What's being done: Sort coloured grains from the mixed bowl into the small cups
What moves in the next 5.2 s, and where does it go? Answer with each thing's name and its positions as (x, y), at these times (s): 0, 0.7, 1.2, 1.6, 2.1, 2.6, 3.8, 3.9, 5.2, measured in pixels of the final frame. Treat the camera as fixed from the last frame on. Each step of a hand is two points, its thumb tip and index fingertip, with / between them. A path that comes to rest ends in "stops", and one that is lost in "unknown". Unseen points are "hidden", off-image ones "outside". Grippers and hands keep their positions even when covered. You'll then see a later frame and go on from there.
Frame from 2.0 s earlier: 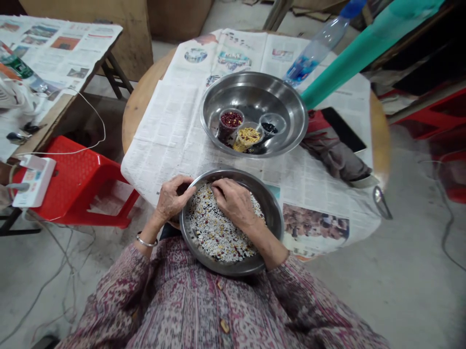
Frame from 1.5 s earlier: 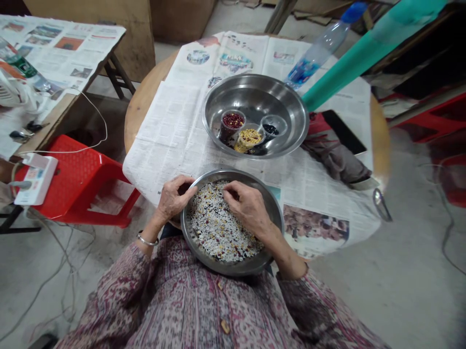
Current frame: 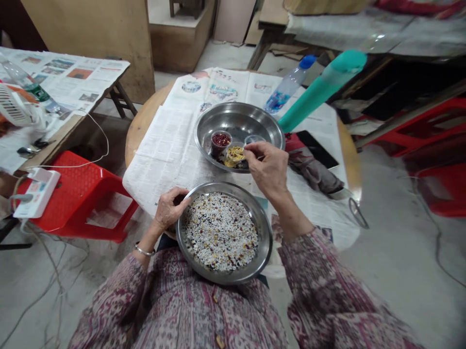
left hand: (190, 198)/(190, 196) (191, 198)/(192, 194) (236, 210)/(237, 197) (231, 243)/(230, 243) (233, 255)/(236, 252) (221, 224)/(219, 204) (218, 244)/(221, 226) (222, 255)/(229, 237) (234, 234)/(243, 228)
right hand: (245, 150)/(240, 149) (255, 224)/(250, 217) (260, 229)/(252, 224) (266, 231)/(259, 228) (264, 233)/(259, 231) stops

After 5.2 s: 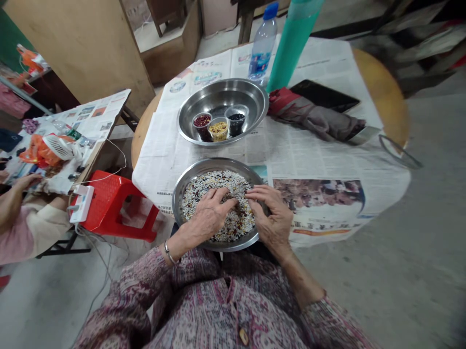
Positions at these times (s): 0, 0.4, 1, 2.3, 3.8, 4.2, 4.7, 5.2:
left hand: (228, 208)/(238, 201) (212, 207)/(218, 199) (201, 204)/(204, 200) (208, 211)/(211, 210) (219, 210)/(223, 208) (216, 209)/(220, 211) (214, 207)/(219, 204) (196, 212)/(205, 210)
right hand: (250, 199)/(245, 198) (250, 199)/(245, 199) (250, 199)/(245, 199) (251, 200)/(246, 200) (250, 201)/(244, 201) (250, 200)/(244, 200) (250, 200)/(244, 201) (232, 211)/(229, 208)

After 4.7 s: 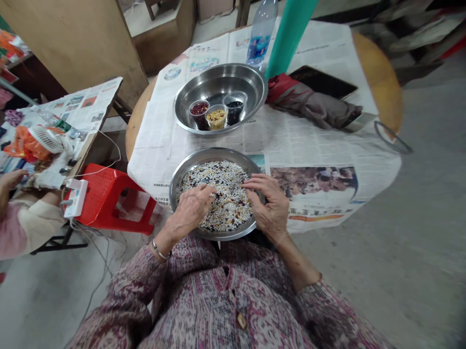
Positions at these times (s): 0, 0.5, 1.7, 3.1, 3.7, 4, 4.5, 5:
left hand: (211, 197)/(216, 194) (194, 202)/(203, 200) (194, 205)/(203, 204) (198, 205)/(204, 205) stops
right hand: (247, 188)/(241, 189) (230, 199)/(226, 197) (218, 195)/(218, 196) (216, 198)/(212, 200) (214, 200)/(211, 204) stops

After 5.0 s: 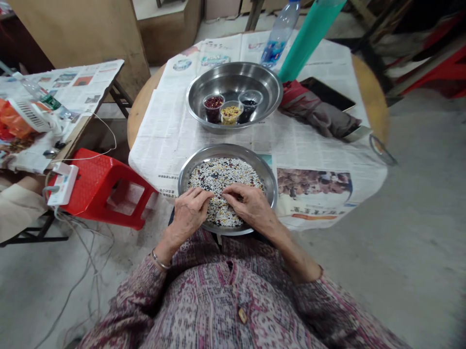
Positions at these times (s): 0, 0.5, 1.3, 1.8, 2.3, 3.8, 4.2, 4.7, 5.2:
left hand: (209, 198)/(213, 198) (210, 197)/(214, 198) (216, 207)/(221, 209) (201, 182)/(215, 178) (215, 174)/(218, 179) (211, 183)/(209, 188) (213, 177)/(215, 178) (220, 172)/(223, 175) (221, 174)/(224, 178)
right hand: (224, 194)/(221, 198) (224, 195)/(220, 197) (228, 190)/(224, 192) (230, 188)/(225, 190) (231, 188)/(226, 190) (237, 184)/(235, 184) (243, 181)/(240, 181) stops

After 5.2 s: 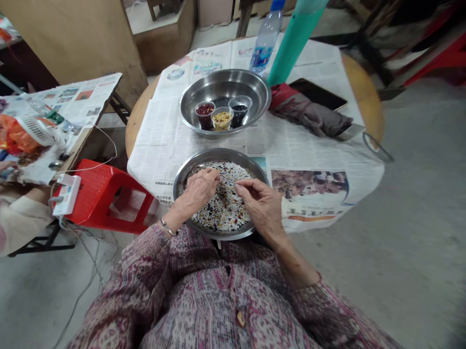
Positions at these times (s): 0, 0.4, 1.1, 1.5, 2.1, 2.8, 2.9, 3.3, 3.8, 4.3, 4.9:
left hand: (216, 180)/(219, 183) (214, 184)/(219, 188) (213, 188)/(218, 189) (214, 188)/(218, 190) (214, 189)/(219, 191) (210, 193)/(216, 198) (204, 188)/(211, 189) (222, 190)/(226, 194) (220, 187)/(221, 189) (227, 183)/(228, 187) (234, 191)/(232, 189)

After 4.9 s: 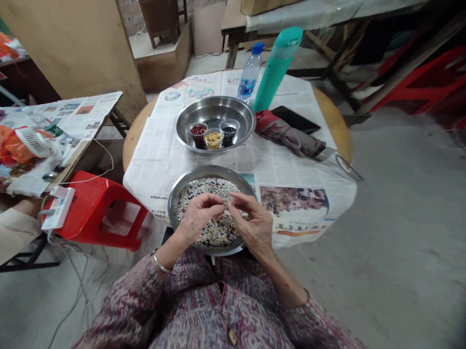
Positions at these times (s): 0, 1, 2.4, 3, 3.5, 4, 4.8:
left hand: (226, 208)/(224, 206) (184, 189)/(187, 187) (172, 198)/(178, 197) (172, 199)/(178, 198) (172, 199)/(177, 198) (171, 200)/(176, 198) (205, 219)/(215, 219)
right hand: (230, 205)/(229, 195) (229, 206)/(224, 207) (219, 208)/(214, 205) (212, 205)/(209, 206) (204, 219)/(201, 218) (216, 219)/(208, 213) (228, 219)/(220, 212)

